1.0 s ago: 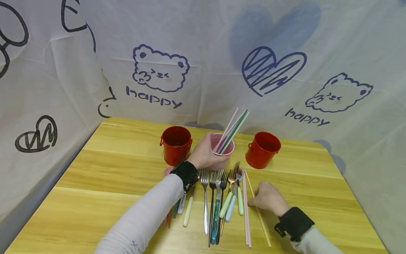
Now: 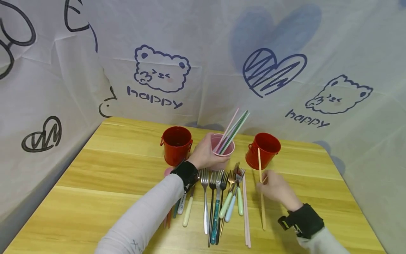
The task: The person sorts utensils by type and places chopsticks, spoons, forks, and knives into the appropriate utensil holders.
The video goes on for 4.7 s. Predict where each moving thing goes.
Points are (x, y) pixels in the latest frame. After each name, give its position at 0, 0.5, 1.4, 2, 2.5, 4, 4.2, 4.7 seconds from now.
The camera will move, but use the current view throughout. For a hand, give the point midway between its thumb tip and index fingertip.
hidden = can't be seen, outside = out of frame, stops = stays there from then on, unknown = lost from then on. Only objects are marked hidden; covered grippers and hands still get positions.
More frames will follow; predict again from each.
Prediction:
yellow straw: (261, 188) (256, 153) (240, 129) (232, 138) stops
pale pink straw: (247, 210) (247, 210) (247, 210) (247, 210) (247, 210) (254, 208) (255, 208) (258, 207)
right hand: (255, 181) (250, 151) (235, 129) (237, 154) (243, 177) (246, 198) (247, 198) (250, 198)

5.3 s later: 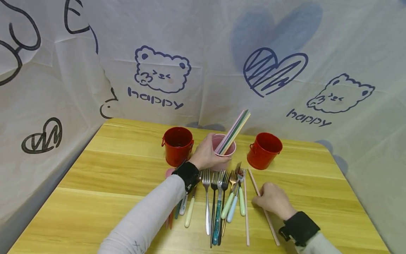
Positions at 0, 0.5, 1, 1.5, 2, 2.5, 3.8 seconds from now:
pale pink straw: (263, 206) (264, 197) (262, 180) (256, 152) (258, 122) (247, 131) (234, 139)
right hand: (253, 196) (255, 185) (255, 170) (250, 147) (251, 122) (241, 130) (239, 169)

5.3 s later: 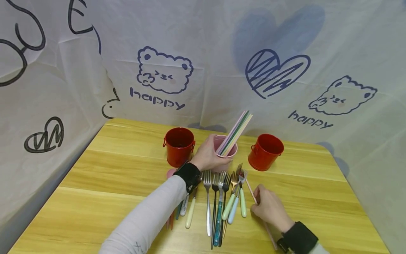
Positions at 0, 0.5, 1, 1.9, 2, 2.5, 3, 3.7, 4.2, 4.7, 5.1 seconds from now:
pale pink straw: (259, 211) (263, 207) (262, 202) (256, 184) (255, 179) (252, 154) (259, 124) (238, 137) stops
right hand: (251, 198) (252, 196) (254, 189) (250, 175) (249, 171) (247, 150) (252, 126) (240, 132) (235, 154) (238, 161) (259, 160)

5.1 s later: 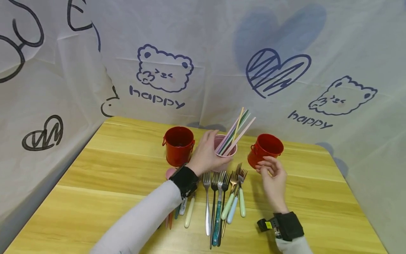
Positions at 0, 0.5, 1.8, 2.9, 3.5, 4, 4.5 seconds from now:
red metal bucket: (266, 151) (266, 151) (267, 151) (274, 160) stops
silver fork: (207, 203) (207, 203) (207, 203) (204, 201) (203, 201) (203, 200) (206, 187)
left hand: (223, 144) (223, 167) (209, 195) (207, 196) (206, 198) (205, 196) (209, 185)
right hand: (259, 160) (279, 156) (262, 147) (270, 154) (266, 155) stops

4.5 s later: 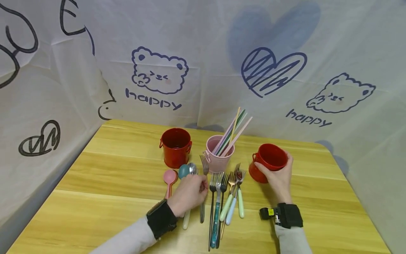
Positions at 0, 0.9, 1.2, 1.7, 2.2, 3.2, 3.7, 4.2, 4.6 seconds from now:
silver fork: (204, 188) (231, 157) (248, 137) (263, 131) (260, 151) stops
left hand: (206, 186) (234, 158) (250, 143) (263, 137) (258, 152) (227, 183) (215, 190) (213, 199) (210, 200)

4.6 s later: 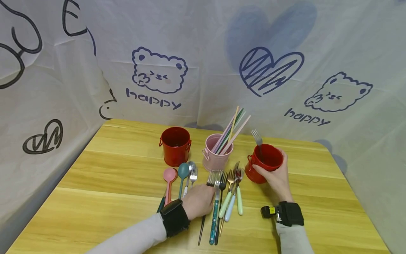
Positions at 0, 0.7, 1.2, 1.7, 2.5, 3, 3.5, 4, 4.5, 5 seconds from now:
black fork: (206, 206) (203, 207) (205, 203) (212, 199) (233, 175) (252, 147) (262, 134) (259, 146) stops
left hand: (209, 198) (208, 199) (210, 195) (217, 193) (237, 164) (252, 144) (259, 133) (257, 144) (250, 159) (236, 171)

